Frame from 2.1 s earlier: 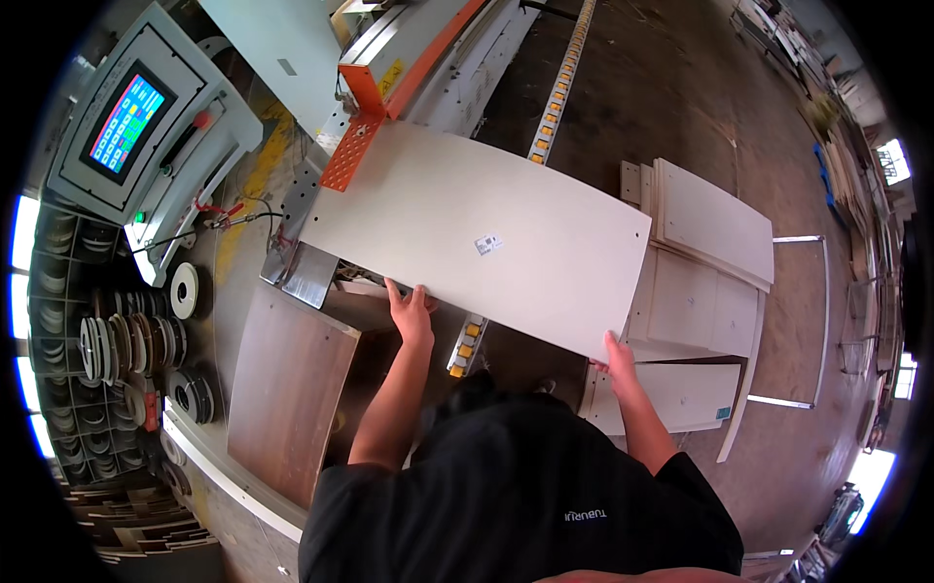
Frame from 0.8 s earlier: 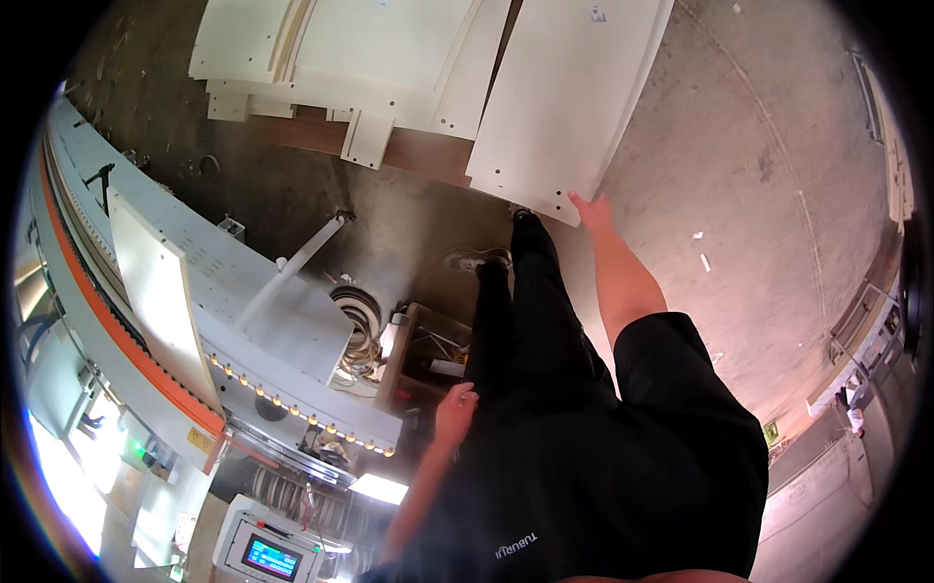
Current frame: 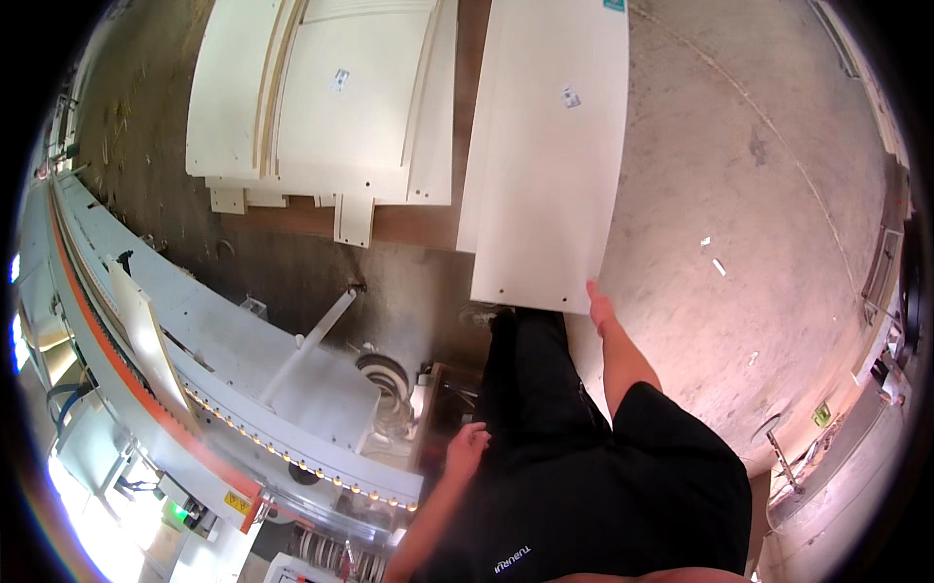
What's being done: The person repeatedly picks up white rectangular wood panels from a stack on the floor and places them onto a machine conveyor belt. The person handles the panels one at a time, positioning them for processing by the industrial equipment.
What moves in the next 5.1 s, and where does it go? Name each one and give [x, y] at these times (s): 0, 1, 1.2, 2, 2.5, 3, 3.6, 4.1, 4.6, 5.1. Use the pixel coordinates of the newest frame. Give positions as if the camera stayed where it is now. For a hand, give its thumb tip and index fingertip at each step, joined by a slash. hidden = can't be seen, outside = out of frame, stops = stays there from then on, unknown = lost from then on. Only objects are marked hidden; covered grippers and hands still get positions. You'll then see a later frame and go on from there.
long white panel with teal sticker: [555, 138] [417, 352] [408, 348] [349, 405] [323, 425] [316, 415] [147, 319] stops
long white panel with small label: [468, 219] [468, 219] [468, 219] [468, 219] [468, 219] [468, 219] [468, 219] [468, 219] [550, 132] [534, 118]
left hand: [485, 435]/[484, 427] [362, 488]/[370, 480] [352, 488]/[368, 483] [358, 499]/[349, 508] [358, 491]/[365, 495] [349, 492]/[354, 495] [299, 471]/[302, 470] [472, 431]/[472, 417] [469, 426]/[468, 419] [476, 379]/[477, 370]
right hand: [589, 279]/[584, 295] [536, 238]/[537, 250] [527, 247]/[529, 253] [470, 198]/[475, 202] [379, 354]/[390, 348] [358, 352]/[370, 348] [289, 342]/[300, 331] [541, 287]/[545, 296] [575, 234]/[576, 248] [574, 253]/[563, 273]

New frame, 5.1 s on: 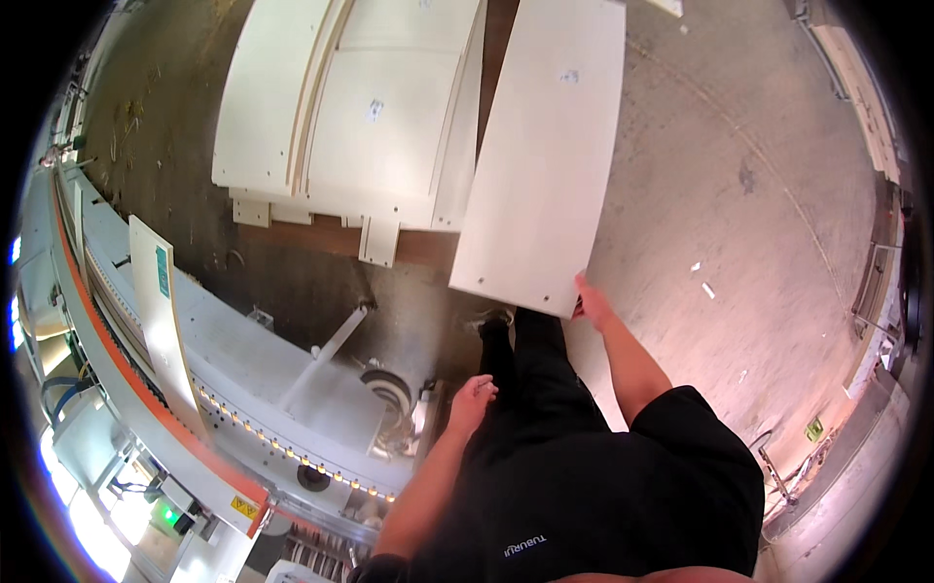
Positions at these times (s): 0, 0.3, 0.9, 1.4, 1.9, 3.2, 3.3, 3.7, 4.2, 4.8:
long white panel with small label: [546, 153] [506, 200] [412, 371] [376, 430] [333, 508] [276, 574] [264, 478] hidden hidden hidden
air blow gun with long nozzle and hose: outside outside outside outside outside outside outside outside outside [396, 440]
left hand: [490, 387]/[490, 379] [474, 348]/[476, 342] [370, 482]/[379, 469] [349, 495]/[368, 487] [364, 510]/[356, 520] [328, 485]/[328, 483] [329, 498]/[329, 495] [369, 552]/[374, 558] outside [401, 447]/[388, 440]
right hand: [578, 276]/[566, 294] [525, 341]/[514, 360] [536, 255]/[532, 262] [581, 212]/[572, 214] [495, 236]/[493, 242] [324, 338]/[333, 328] [314, 336]/[322, 325] [399, 335]/[406, 320] [427, 343]/[430, 329] [513, 332]/[519, 323]

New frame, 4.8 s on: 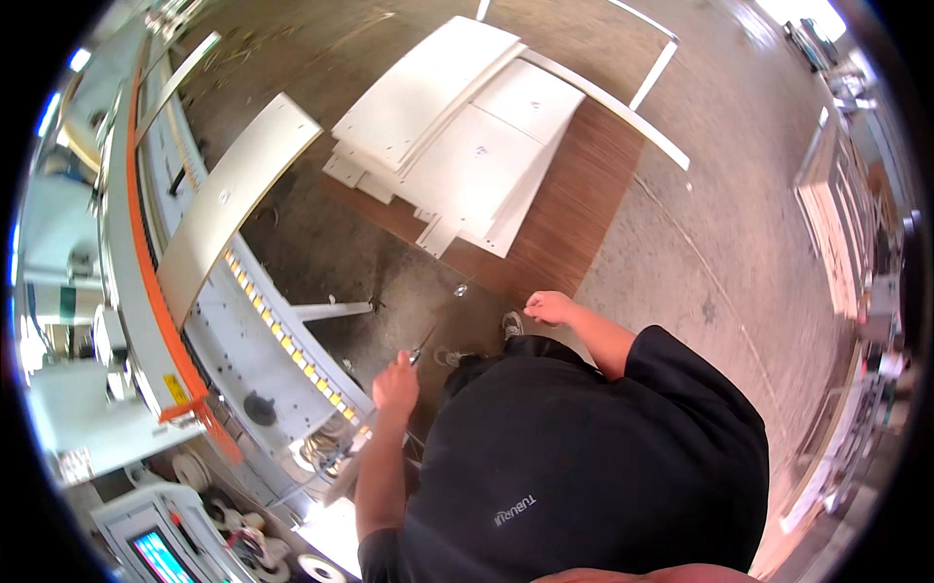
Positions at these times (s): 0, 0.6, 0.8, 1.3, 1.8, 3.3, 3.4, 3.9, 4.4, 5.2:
air blow gun with long nozzle and hose: [419, 350] [488, 334] [438, 312] [523, 298] [403, 245] [252, 567] [247, 565] [249, 543] hidden hidden
left hand: [411, 367]/[402, 358] [469, 352]/[468, 337] [434, 332]/[424, 317] [504, 315]/[503, 298] [401, 270]/[389, 260] [258, 544]/[258, 549] [252, 546]/[251, 552] [263, 533]/[267, 532] [289, 339]/[280, 346] [284, 345]/[271, 363]
right hand: [527, 312]/[531, 311] [594, 356]/[590, 362] [581, 346]/[581, 348] [591, 323]/[590, 337] [598, 305]/[590, 320] [487, 291]/[493, 289] [484, 282]/[491, 284] [477, 285]/[487, 289] [489, 254]/[495, 261] [496, 229]/[514, 236]

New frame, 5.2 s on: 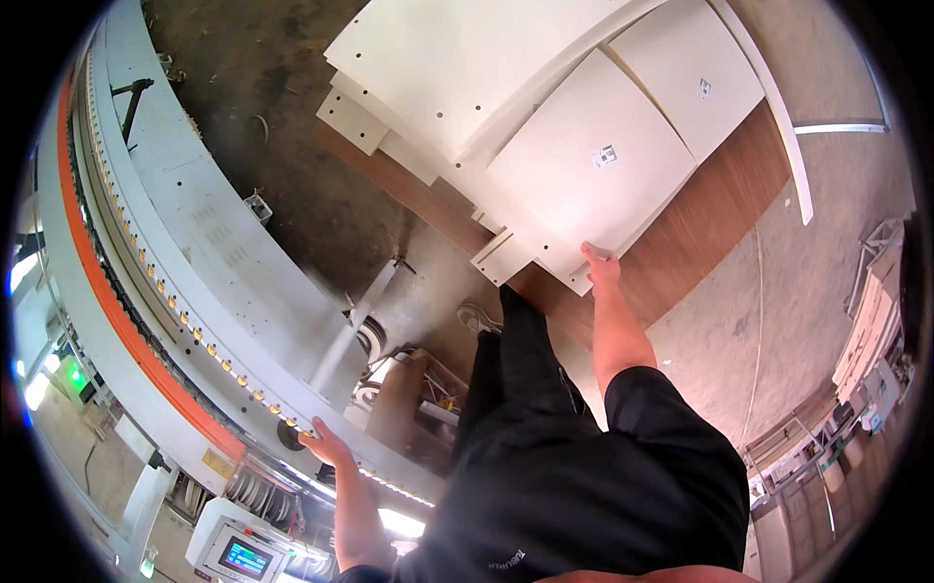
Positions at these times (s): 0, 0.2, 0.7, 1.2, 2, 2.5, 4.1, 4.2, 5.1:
small square white panel: [591, 160] [605, 179] [673, 288] [453, 532] [330, 455] [333, 521] [85, 390] stops
left hand: [314, 419]/[302, 429] [311, 417]/[300, 427] [318, 410]/[309, 417] [425, 444]/[377, 432] [361, 499]/[374, 492] [381, 484]/[386, 470] [318, 406]/[312, 410] [316, 404]/[307, 410] [298, 409]/[280, 422]
right hand: [583, 247]/[600, 250] [596, 271]/[606, 269] [679, 322]/[687, 322] [537, 499]/[548, 494] [267, 446]/[237, 430] [375, 400]/[369, 376] [597, 310]/[599, 318] [599, 303]/[601, 310] [685, 157]/[689, 166]

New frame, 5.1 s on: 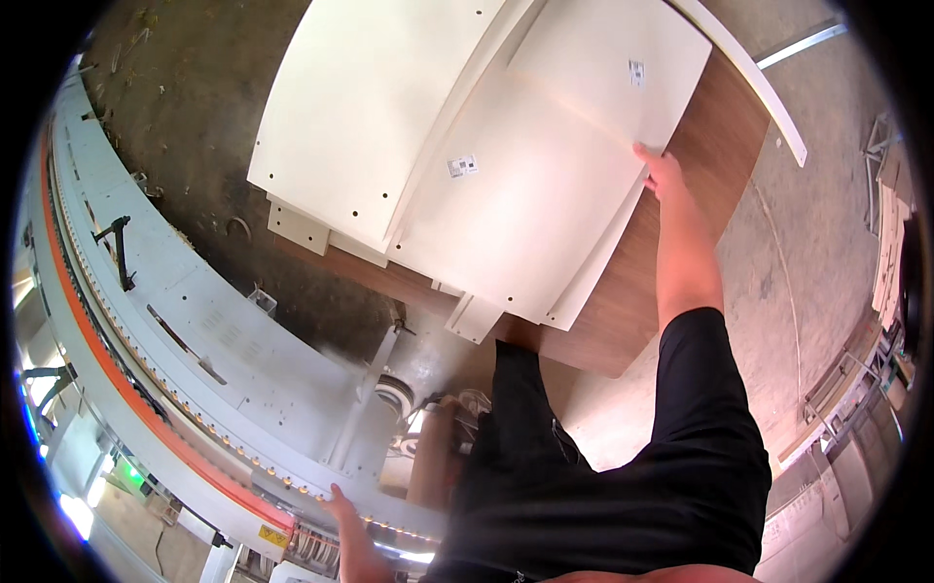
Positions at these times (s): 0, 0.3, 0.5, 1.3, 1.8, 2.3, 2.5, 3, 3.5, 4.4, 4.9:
small square white panel: [616, 66] [642, 141] [694, 239] outside [375, 570] [374, 564] [375, 557] [361, 551] [317, 515] [135, 453] [135, 453]
wide white panel with drilled holes: [372, 95] [372, 95] [372, 95] [372, 95] [372, 95] [372, 95] [372, 95] [372, 95] [372, 95] [372, 95] [342, 70]
left hand: [330, 483]/[319, 496] [333, 480]/[323, 492] [335, 476]/[325, 488] [434, 515]/[410, 511] [398, 539]/[407, 536] [413, 538]/[417, 527] [417, 532]/[419, 518] [401, 528]/[400, 513] [359, 511]/[359, 496] [368, 378]/[373, 367] [374, 200]/[356, 211]
right hand: [634, 147]/[646, 152] [637, 241]/[648, 234] [673, 302]/[681, 295] outside [341, 568]/[316, 567] [404, 465]/[391, 440] [438, 453]/[429, 428] [525, 445]/[537, 430] [527, 419]/[537, 410] [570, 368]/[575, 371] [591, 465]/[593, 460]

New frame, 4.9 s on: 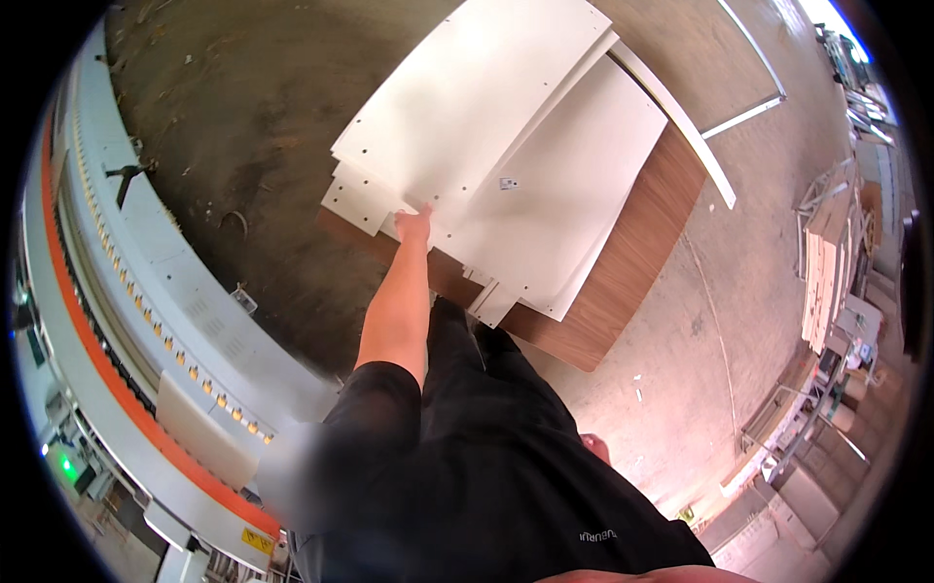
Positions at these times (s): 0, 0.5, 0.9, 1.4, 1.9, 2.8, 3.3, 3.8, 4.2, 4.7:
wide white panel with drilled holes: [470, 99] [482, 98] [479, 160] [439, 337] [418, 417] [384, 493] [373, 485] [334, 442] [285, 403] [285, 403]
left hand: [432, 203]/[405, 209] [411, 202]/[402, 203] [428, 294]/[415, 282] [383, 471]/[391, 457] [372, 524]/[385, 512] [404, 525]/[397, 528] [391, 524]/[381, 526] [355, 504]/[344, 503] [413, 464]/[411, 454] [462, 376]/[464, 375]
right hand: [573, 440]/[572, 438] [554, 433]/[552, 432] [571, 381]/[568, 383] [538, 255]/[530, 259] [561, 276]/[545, 278] [542, 447]/[560, 434] [532, 446]/[551, 430] [498, 414]/[509, 402] [513, 387]/[514, 380] [577, 358]/[580, 361]

